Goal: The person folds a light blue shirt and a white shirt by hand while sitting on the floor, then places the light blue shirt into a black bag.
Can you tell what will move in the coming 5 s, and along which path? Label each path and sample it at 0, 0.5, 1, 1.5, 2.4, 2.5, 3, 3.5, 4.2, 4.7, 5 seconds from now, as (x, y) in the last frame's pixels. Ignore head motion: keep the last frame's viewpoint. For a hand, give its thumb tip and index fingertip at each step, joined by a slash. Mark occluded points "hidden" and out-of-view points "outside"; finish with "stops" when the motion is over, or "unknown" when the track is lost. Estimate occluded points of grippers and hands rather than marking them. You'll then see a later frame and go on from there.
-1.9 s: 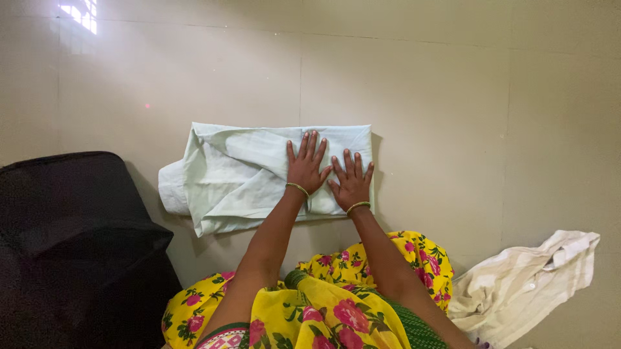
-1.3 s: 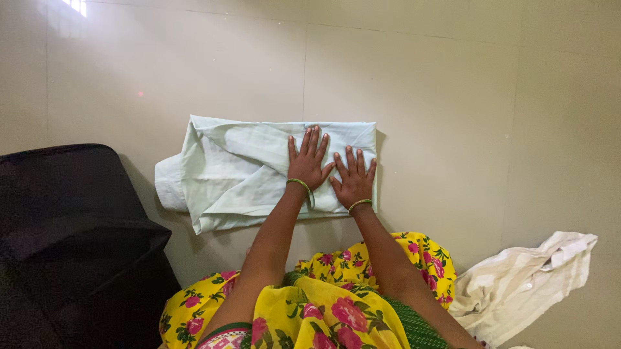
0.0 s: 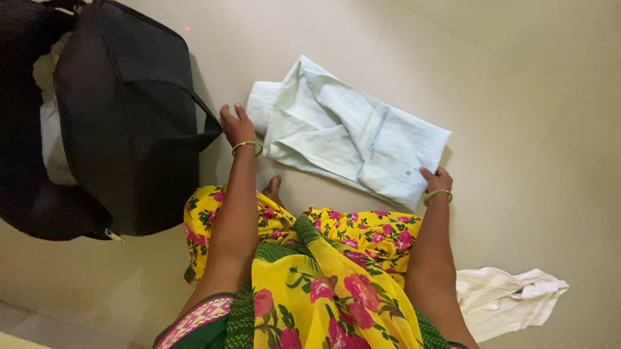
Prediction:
light blue shirt: (347, 134) (349, 141) (319, 122) (318, 126) (298, 127) (299, 126) (297, 135) (298, 126) (292, 125) (286, 120) (285, 120)
left hand: (239, 104)/(225, 104) (256, 116)/(245, 117) (334, 115)/(346, 118) (321, 116)/(316, 101) (331, 157)/(344, 141) (330, 158)/(343, 142) (301, 109)/(312, 93) (291, 90)/(287, 76) (260, 106)/(250, 104) (250, 107)/(228, 86) (243, 120)/(213, 102)
right hand: (419, 167)/(423, 169) (420, 160)/(432, 164) (346, 138)/(360, 133) (334, 149)/(340, 133) (359, 148)/(337, 117) (359, 152)/(340, 136) (354, 145)/(357, 147) (351, 137)/(352, 138) (347, 135)/(352, 131) (313, 166)/(308, 130) (282, 194)/(260, 164)

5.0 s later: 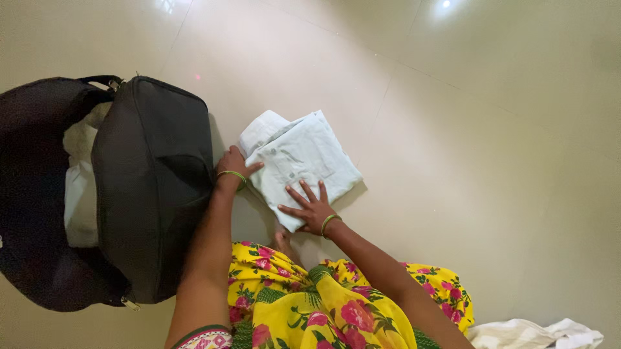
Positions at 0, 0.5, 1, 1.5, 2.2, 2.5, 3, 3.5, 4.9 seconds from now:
light blue shirt: (301, 165) (298, 163) (299, 165) (301, 160) (317, 159) (352, 167) (352, 158) (345, 168) (347, 200)
left hand: (262, 166)/(235, 151) (257, 170)/(238, 170) (255, 172)/(244, 171) (254, 161)/(253, 161) (323, 103)/(310, 100) (349, 132)/(346, 127) (317, 185)/(297, 170) (303, 189)/(294, 179) (299, 221)/(295, 208)
right hand: (299, 236)/(278, 208) (299, 235)/(279, 206) (300, 230)/(280, 204) (308, 208)/(280, 200) (342, 187)/(333, 176) (380, 193)/(371, 184) (378, 205)/(393, 204) (365, 210)/(374, 207) (366, 238)/(374, 223)

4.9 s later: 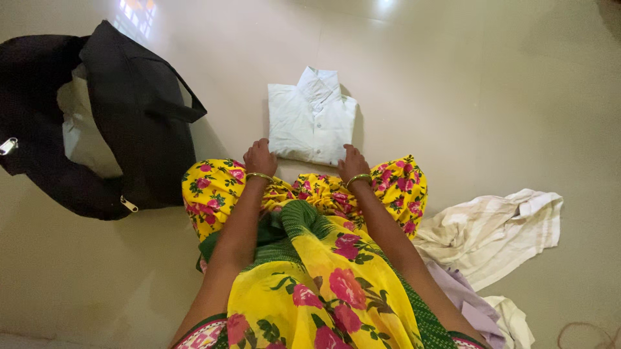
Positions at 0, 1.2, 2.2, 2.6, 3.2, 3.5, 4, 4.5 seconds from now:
light blue shirt: (312, 120) (300, 95) (300, 95) (318, 88) (310, 85) (309, 80) (311, 76) (313, 74)
left hand: (273, 155)/(267, 142) (322, 143)/(320, 139) (280, 71)/(277, 67) (283, 73)/(273, 65) (277, 78)/(262, 62) (278, 72)/(265, 55) (281, 62)/(271, 59) (275, 56)/(272, 58)
right hand: (340, 162)/(347, 147) (324, 147)/(320, 137) (369, 111)/(370, 108) (367, 95)/(373, 90) (362, 90)/(366, 84) (364, 88)/(373, 79) (367, 83)/(369, 87) (376, 76)/(378, 77)

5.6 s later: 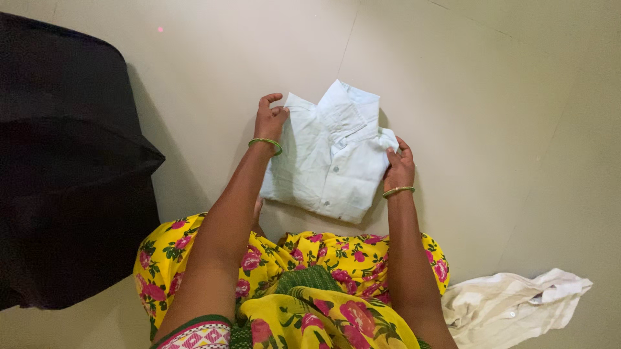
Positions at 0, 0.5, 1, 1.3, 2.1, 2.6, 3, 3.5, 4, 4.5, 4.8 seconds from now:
light blue shirt: (327, 158) (330, 156) (332, 155) (330, 155) (333, 151) (333, 147) (338, 142) (332, 145) (333, 141) (327, 160) (327, 167)
left hand: (287, 111)/(279, 99) (293, 103)/(285, 120) (283, 105)/(277, 97) (282, 105)/(275, 95) (296, 106)/(284, 108) (287, 103)/(280, 98) (308, 115)/(306, 106) (315, 130)/(305, 99) (324, 142)/(306, 109) (314, 164)/(302, 135) (311, 175)/(302, 142)
right hand: (389, 148)/(395, 138) (399, 136)/(395, 136) (405, 136)/(404, 132) (395, 139)/(403, 132) (396, 135)/(402, 137) (398, 131)/(407, 125) (373, 136)/(380, 124) (351, 143)/(378, 122) (337, 152)/(366, 127) (331, 173)/(354, 147) (335, 177)/(354, 155)

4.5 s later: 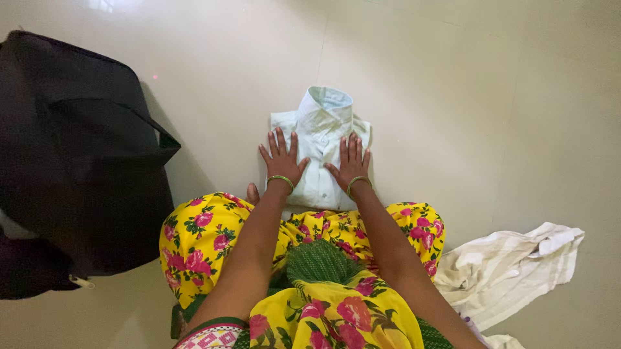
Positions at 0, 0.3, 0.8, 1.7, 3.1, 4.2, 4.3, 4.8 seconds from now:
light blue shirt: (319, 152) (321, 160) (313, 180) stops
left hand: (308, 159)/(293, 131) (306, 170)/(294, 138) (306, 154)/(299, 121) (315, 143)/(300, 141) (297, 129)/(290, 137) (298, 134)/(293, 138) (296, 134)/(291, 138) (284, 146)/(277, 144)
right hand: (326, 165)/(345, 137) (330, 169)/(346, 145) (333, 142)/(339, 119) (337, 136)/(347, 146) (353, 138)/(354, 136) (358, 145)/(356, 142) (359, 148)/(358, 145) (363, 154)/(364, 148)

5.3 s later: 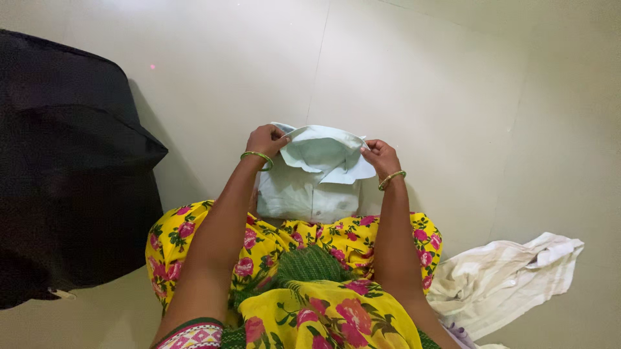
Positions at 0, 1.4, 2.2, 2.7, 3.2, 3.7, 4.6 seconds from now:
light blue shirt: (312, 176) (309, 177) (309, 174) (309, 173) (314, 173) (313, 166) (316, 163)
left hand: (287, 141)/(281, 139) (290, 146)/(287, 139) (292, 158)/(288, 151) (293, 155)/(288, 144) (292, 144)/(287, 126) (339, 153)/(338, 148) (329, 112)/(326, 117)
right hand: (361, 149)/(362, 145) (310, 135)/(305, 143) (317, 131)/(327, 124) (303, 158)/(312, 147) (328, 134)/(342, 121) (358, 149)/(365, 138) (365, 151)/(366, 147)

